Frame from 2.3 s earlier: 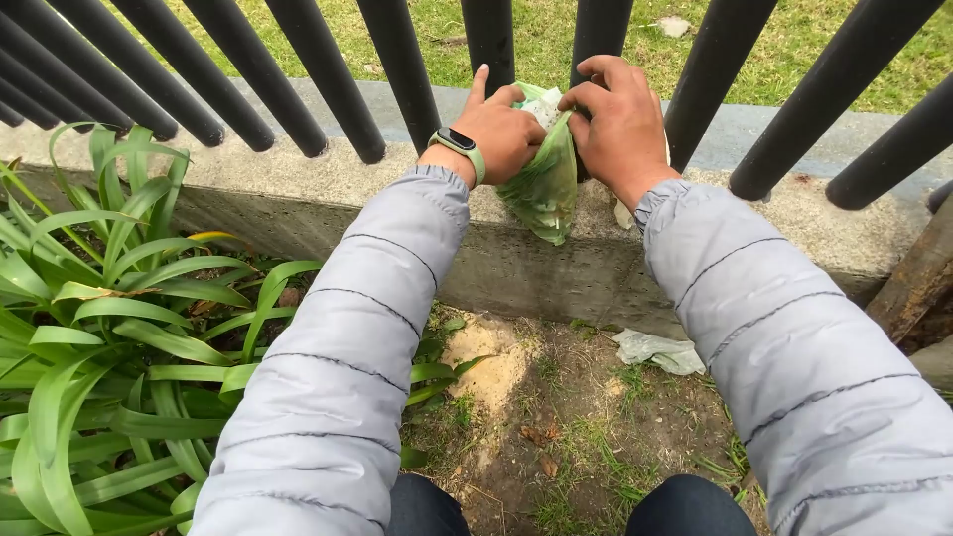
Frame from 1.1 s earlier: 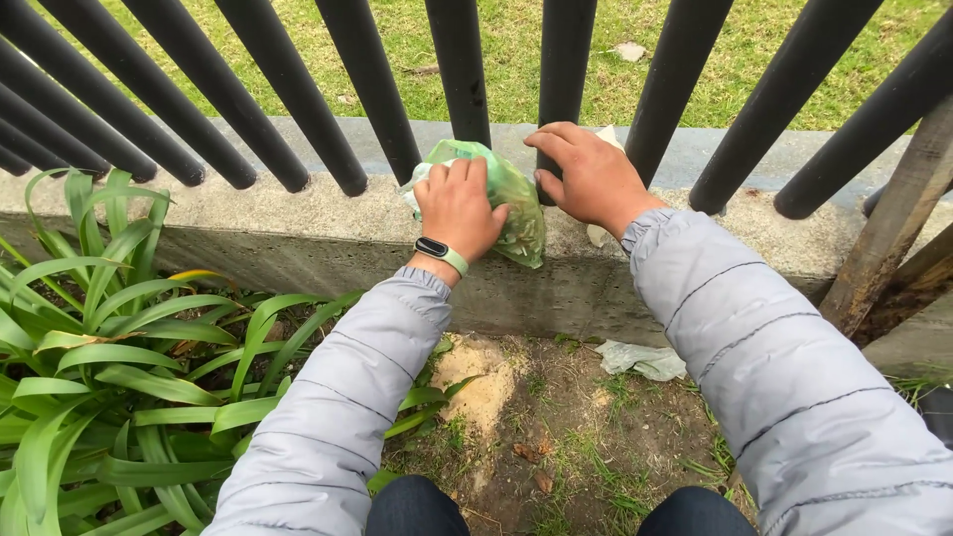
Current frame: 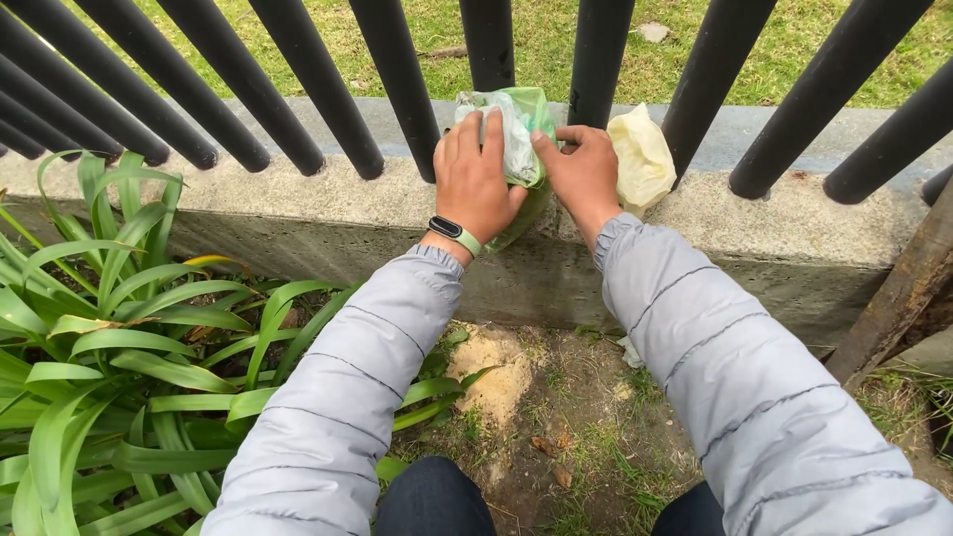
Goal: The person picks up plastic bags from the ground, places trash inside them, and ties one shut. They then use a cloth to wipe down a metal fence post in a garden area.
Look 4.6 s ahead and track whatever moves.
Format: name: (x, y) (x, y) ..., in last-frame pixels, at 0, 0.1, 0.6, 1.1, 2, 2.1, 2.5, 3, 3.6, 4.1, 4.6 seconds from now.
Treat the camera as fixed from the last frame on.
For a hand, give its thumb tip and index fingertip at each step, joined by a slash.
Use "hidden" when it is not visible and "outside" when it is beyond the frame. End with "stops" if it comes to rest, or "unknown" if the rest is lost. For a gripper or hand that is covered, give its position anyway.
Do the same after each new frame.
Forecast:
green plastic bag filled with trash: (515, 156) (513, 152) (515, 178) (486, 178) stops
translucent white plastic bag: (630, 351) (630, 351) (630, 351) (630, 351) (630, 351) (630, 351) (630, 351) (630, 351) (753, 343) (795, 275) (899, 45)
left hand: (513, 183)/(497, 114) (522, 189)/(528, 134) (516, 181)/(529, 137) (638, 244)/(646, 172) (640, 362)/(660, 324) (644, 365)/(662, 327) (655, 380)/(670, 339) (661, 368)/(673, 329) (648, 354)/(657, 318) (621, 344)/(627, 314) (681, 253)/(674, 134)
right hand: (537, 136)/(555, 137) (542, 128)/(550, 128) (551, 130)/(556, 131) (624, 198)/(632, 182) (729, 372)/(758, 356) (723, 381)/(735, 369) (696, 393)/(709, 375) (678, 379)/(696, 360) (754, 356)/(752, 351) (782, 328)/(781, 315) outside

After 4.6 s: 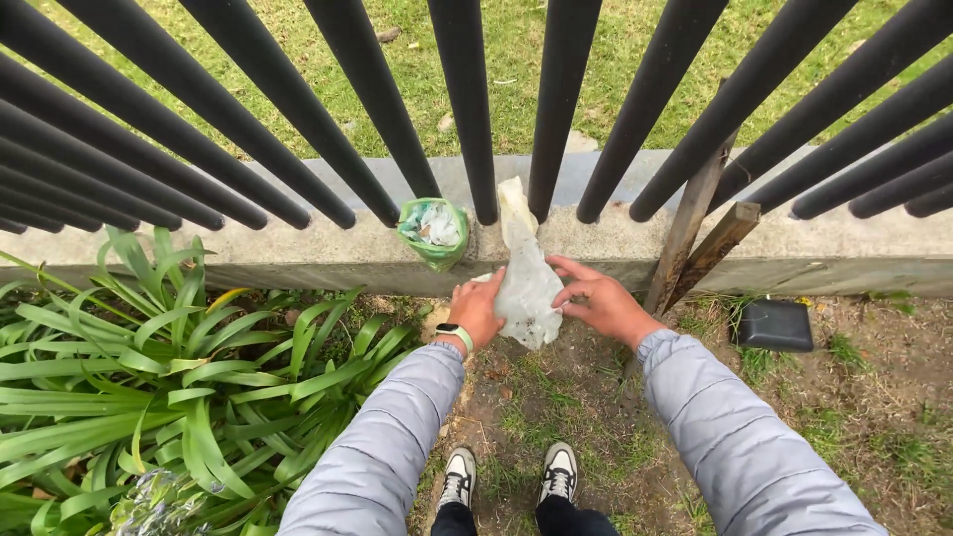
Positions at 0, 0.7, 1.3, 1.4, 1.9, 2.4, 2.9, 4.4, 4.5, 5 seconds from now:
green plastic bag filled with trash: (435, 232) (435, 232) (435, 232) (435, 232) (435, 232) (432, 238) (450, 249) (439, 239) (438, 244) (435, 245)
translucent white plastic bag: (526, 295) (482, 251) (445, 226) (440, 216) (429, 208) (431, 209) (422, 215) (434, 217) (432, 224) (433, 232)
left hand: (504, 321)/(501, 270) (463, 248)/(460, 243) (405, 254)/(408, 239) (389, 255)/(389, 242) (388, 256)/(385, 242) (391, 229)/(382, 218) (402, 236)/(403, 241) (425, 226)/(432, 198) (420, 234)/(430, 207) (421, 232)/(428, 221)
right hand: (561, 311)/(549, 308) (501, 258)/(500, 249) (454, 212)/(466, 206) (446, 205)/(453, 199) (430, 200)/(419, 194) (434, 236)/(409, 217) (419, 219)/(387, 207) (451, 212)/(465, 203) (443, 218)/(455, 213) (447, 228)/(449, 230)

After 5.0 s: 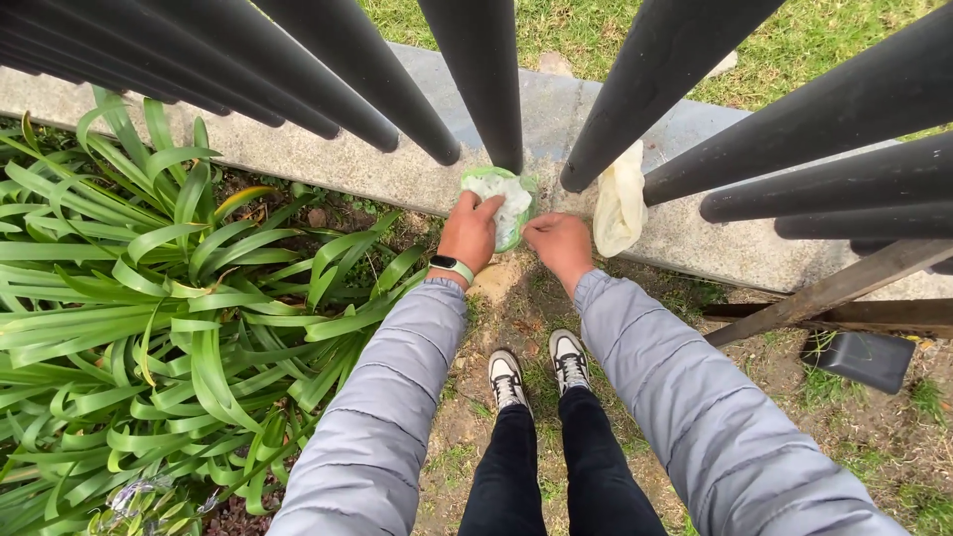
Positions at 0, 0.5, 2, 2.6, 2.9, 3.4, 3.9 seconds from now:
green plastic bag filled with trash: (499, 207) (506, 202) (534, 197) (536, 205) stops
translucent white plastic bag: (502, 198) (512, 189) (535, 192) stops
left hand: (488, 217)/(501, 201) (513, 215)/(520, 204) (515, 202)/(483, 181) (455, 376)/(417, 324) (435, 533)/(406, 466) (430, 484)/(407, 444) (463, 349)/(445, 328)
right hand: (528, 228)/(529, 227) (551, 183)/(551, 179) (588, 208)/(596, 190) (657, 319)/(675, 280) (620, 452)/(632, 414) (515, 467)/(523, 434) (488, 320)/(489, 300)

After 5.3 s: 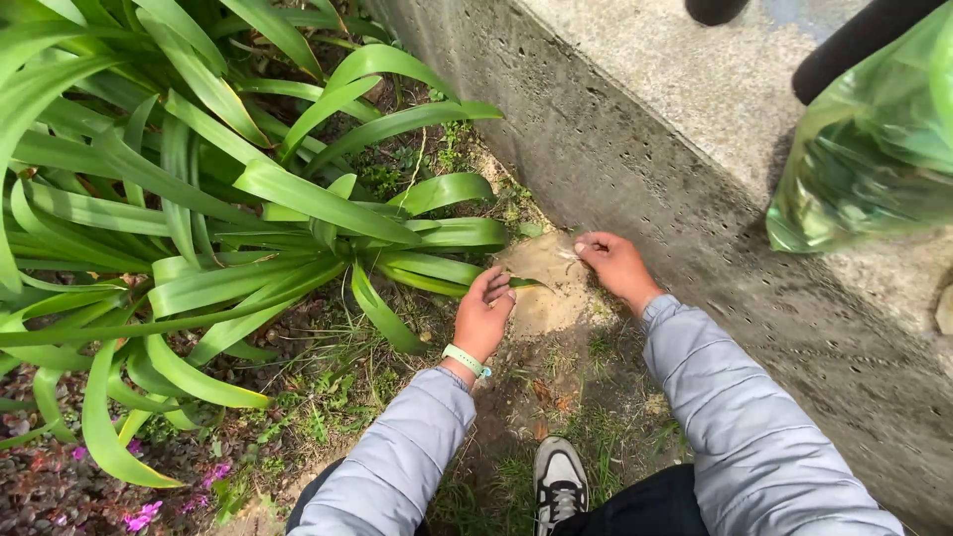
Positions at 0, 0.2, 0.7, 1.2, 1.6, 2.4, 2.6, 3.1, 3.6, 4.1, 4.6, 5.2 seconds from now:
green plastic bag filled with trash: (871, 149) (871, 149) (871, 149) (871, 149) (871, 149) (871, 149) (947, 104) (920, 85) outside outside stops
clear plastic wrapper: (548, 253) (545, 244) (586, 235) hidden hidden hidden outside outside outside hidden hidden hidden
right hand: (578, 251)/(579, 240) (594, 249)/(592, 233) (665, 267)/(660, 256) unknown

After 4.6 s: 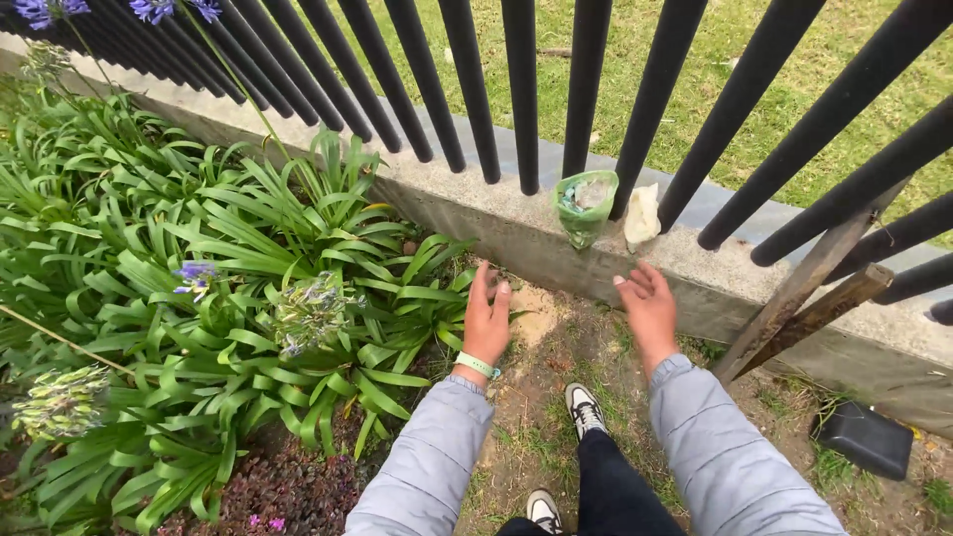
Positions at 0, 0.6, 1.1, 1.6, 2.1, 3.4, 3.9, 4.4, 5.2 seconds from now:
cream plastic bag: (642, 216) (642, 216) (642, 216) (642, 216) (642, 216) (633, 264) (665, 379) (684, 411) (630, 425)
left hand: (503, 283)/(485, 262) (444, 434)/(426, 400) (579, 458)/(559, 416) (660, 433)/(639, 395) (637, 332)/(622, 318) (565, 275)/(564, 272) (680, 382)/(654, 359) (658, 415)/(656, 409) (590, 441)/(583, 409)
right hand: (616, 280)/(644, 264) (612, 402)/(641, 365) (782, 451)/(798, 412) (864, 431)/(856, 407) (775, 318)/(778, 304) (652, 245)/(660, 243) (738, 412)/(726, 395) (777, 506)/(771, 464) (677, 509)/(687, 474)

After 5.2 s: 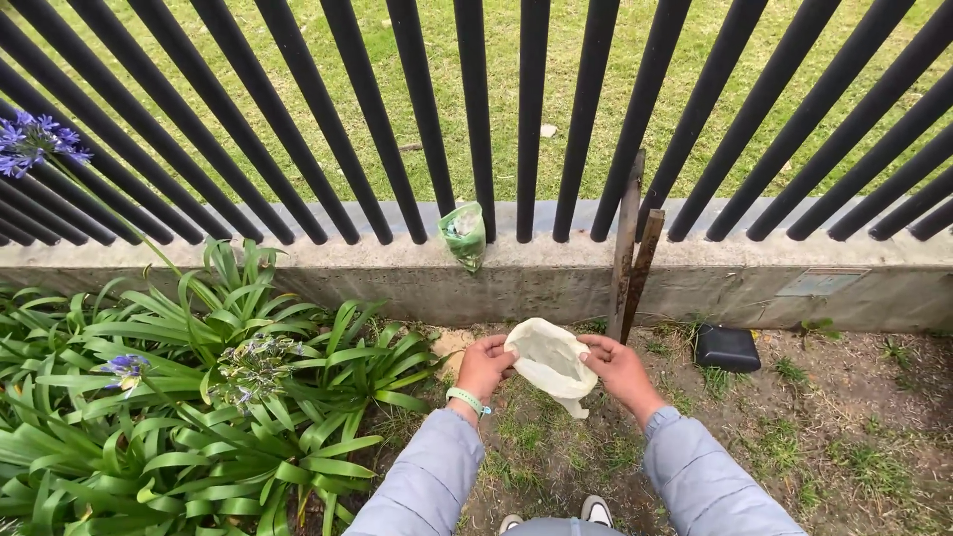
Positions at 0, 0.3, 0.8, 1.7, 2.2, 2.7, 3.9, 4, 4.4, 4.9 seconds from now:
cream plastic bag: (549, 360) (567, 357) (565, 360) (536, 345) (548, 290) (566, 212) (548, 203) (545, 200) (529, 198) (534, 234)
left hand: (518, 354)/(507, 342) (528, 345)/(520, 337) (525, 348)/(517, 339) (500, 339)/(494, 323) (514, 292)/(517, 285) (547, 219)/(537, 210) (526, 216)/(525, 209) (516, 217)/(514, 211) (445, 234)/(443, 230) (490, 249)/(480, 248)
right hand: (581, 360)/(580, 339) (602, 353)/(602, 332) (601, 350)/(601, 342) (565, 340)/(568, 331) (582, 292)/(578, 274) (591, 218)/(590, 202) (548, 209)/(571, 194) (541, 208)/(565, 194) (496, 213)/(505, 193) (549, 222)/(550, 219)

